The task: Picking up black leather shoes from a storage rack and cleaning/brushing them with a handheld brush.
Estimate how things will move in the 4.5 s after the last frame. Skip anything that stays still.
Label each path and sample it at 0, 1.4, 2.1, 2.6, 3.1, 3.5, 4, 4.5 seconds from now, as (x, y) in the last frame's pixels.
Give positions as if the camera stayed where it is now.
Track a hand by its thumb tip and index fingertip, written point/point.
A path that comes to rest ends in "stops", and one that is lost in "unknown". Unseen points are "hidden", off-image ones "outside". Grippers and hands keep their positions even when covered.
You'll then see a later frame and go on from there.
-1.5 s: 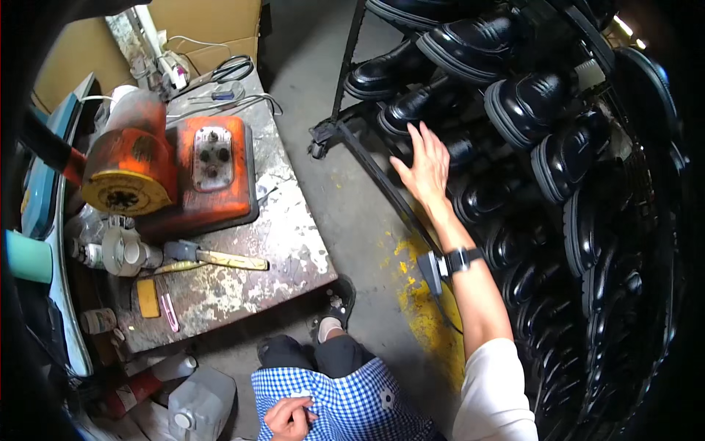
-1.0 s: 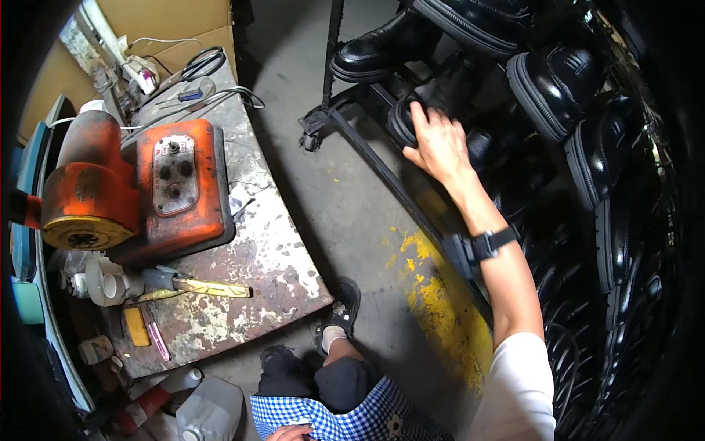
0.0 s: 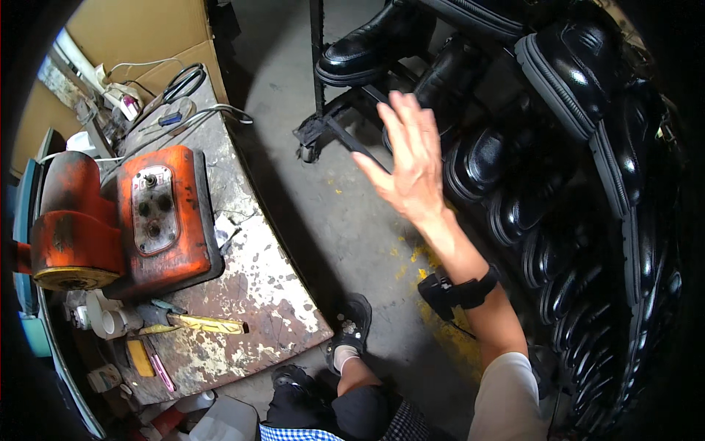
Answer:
black leather shoe: (372, 46) (291, 163) hidden hidden (97, 225) (372, 52) (338, 18) (338, 18)
black leather shoe: (445, 85) (445, 85) (445, 85) (445, 85) (445, 85) (445, 85) (445, 85) (420, 128)
left hand: outside outside/(320, 440) (315, 439)/(320, 433) (314, 440)/(317, 435) outside/(314, 438) (311, 439)/(321, 437) (306, 439)/(316, 436) (302, 439)/(311, 435)
right hand: (363, 156)/(387, 102) (385, 217)/(368, 216) (120, 185)/(149, 224) (60, 172)/(97, 205) (342, 215)/(333, 214) (388, 92)/(390, 101) (398, 115)/(382, 149) (429, 183)/(423, 183)

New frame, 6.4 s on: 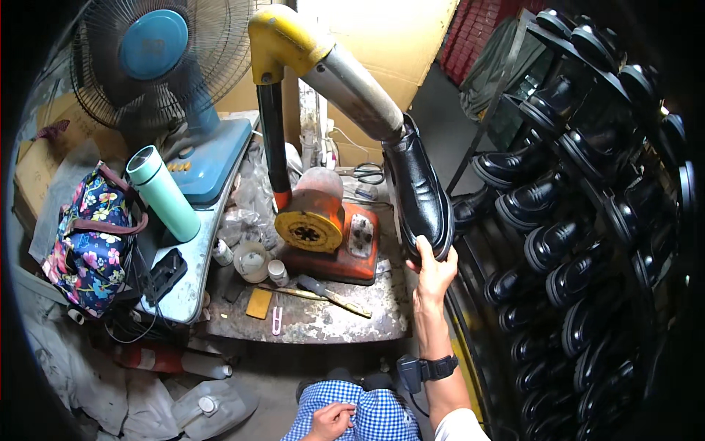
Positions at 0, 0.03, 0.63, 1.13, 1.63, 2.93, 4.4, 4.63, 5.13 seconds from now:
black leather shoe: (419, 190) (419, 189) (416, 202) (443, 243) (484, 282) (491, 239) stops
black leather shoe: (508, 283) (508, 283) (508, 283) (508, 283) (508, 283) (504, 284) (421, 277) (418, 271) (436, 203)
right hand: (420, 238)/(435, 236) (420, 238)/(435, 236) (421, 256)/(455, 245) (444, 308)/(476, 300) (472, 333)/(474, 332) (503, 288)/(493, 288) (420, 342)/(434, 335) (417, 337)/(439, 326) (446, 261)/(478, 250)

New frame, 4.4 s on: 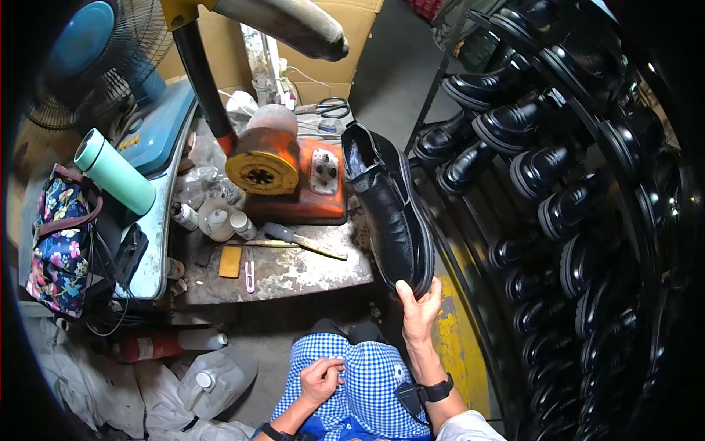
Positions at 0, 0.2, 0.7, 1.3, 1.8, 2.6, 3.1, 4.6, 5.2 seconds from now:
black leather shoe: (391, 209) (387, 202) (396, 122) (400, 120) (487, 246) (485, 206) stops
black leather shoe: (515, 250) (515, 250) (515, 250) (515, 250) (515, 250) (515, 250) (504, 275) (419, 241) (361, 142)
right hand: (401, 284)/(417, 274) (398, 278)/(422, 264) (419, 189)/(456, 175) (421, 186)/(456, 173) (477, 300)/(479, 301) (509, 259)/(491, 257) (492, 310)/(480, 305) (444, 309)/(425, 304) (403, 206)/(385, 205)

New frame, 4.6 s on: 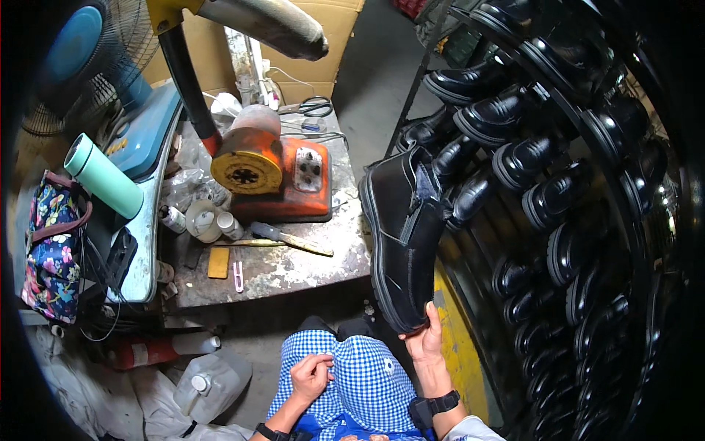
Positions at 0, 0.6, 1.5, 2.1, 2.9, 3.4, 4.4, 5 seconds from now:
black leather shoe: (403, 235) (343, 140) (334, 131) (390, 276) (415, 314) (445, 310) (452, 300) (450, 309)
left hand: (321, 360)/(330, 358) (325, 360)/(333, 359) (321, 361)/(331, 359) (363, 310)/(350, 283) (257, 269)/(259, 259) (396, 321)/(395, 299) (303, 302)/(314, 307) (372, 288)/(376, 279)
right hand: (432, 301)/(413, 297) (387, 201)/(369, 201) (375, 184)/(359, 188) (441, 340)/(425, 322) (449, 369)/(433, 347) (461, 370)/(449, 351) (438, 364)/(461, 345) (440, 378)/(472, 364)

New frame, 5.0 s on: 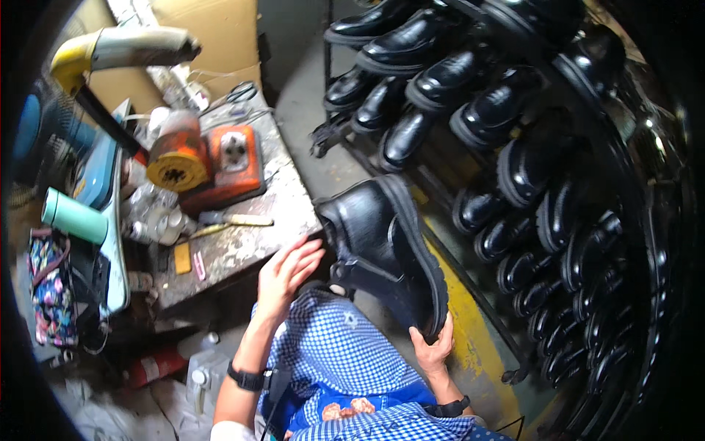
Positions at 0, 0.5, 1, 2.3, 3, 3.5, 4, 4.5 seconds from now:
black leather shoe: (388, 254) (346, 277) (345, 276) (337, 285) (316, 288) (242, 354) (269, 343) (272, 341)
yellow-handled brush with gray head: (235, 219) (235, 219) (235, 219) (235, 219) (235, 219) (235, 210) (260, 340) (289, 357)
left hand: (296, 247)/(305, 238) (279, 265)/(283, 260) (326, 301)/(293, 259) (328, 307)/(306, 274) (266, 308)/(244, 284) (197, 376)/(179, 360) (227, 364)/(201, 342) (229, 360)/(203, 338)
right hand: (412, 330)/(446, 310) (385, 343)/(413, 316) (387, 346)/(412, 312) (368, 312)/(372, 281) (416, 229)/(402, 219) (262, 213)/(265, 199) (305, 334)/(288, 322) (329, 349)/(314, 338)

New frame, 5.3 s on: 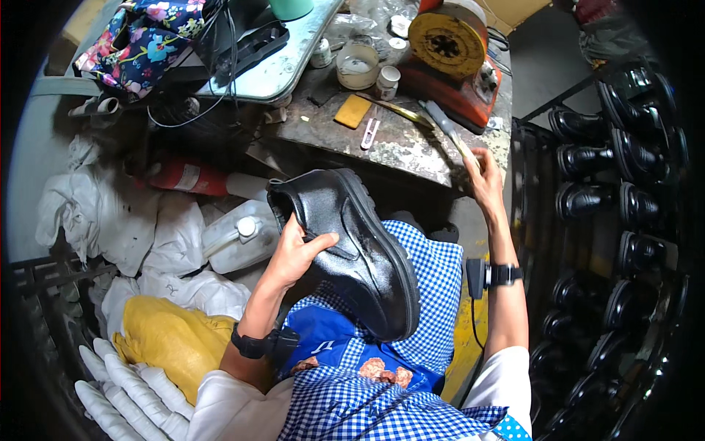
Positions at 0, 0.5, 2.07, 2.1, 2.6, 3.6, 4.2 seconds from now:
black leather shoe: (347, 251) (343, 243) (583, 244) stops
black leather shoe: (577, 290) (577, 290) (577, 290) (577, 290) (566, 305) (498, 308) (493, 311)
yellow-handled brush with gray head: (454, 137) (440, 132) stops
left hand: (336, 237)/(328, 200) (342, 242)/(327, 204) (467, 285)/(480, 281) (466, 284)/(480, 280) (464, 282)/(477, 279) (516, 299)/(524, 229) (483, 272)/(495, 245)
right hand: (466, 160)/(473, 153) (436, 281)/(451, 225) (559, 304)/(542, 291) (562, 304)/(547, 289) (538, 322)/(532, 313) (480, 365)/(474, 337) (473, 357)/(461, 330)

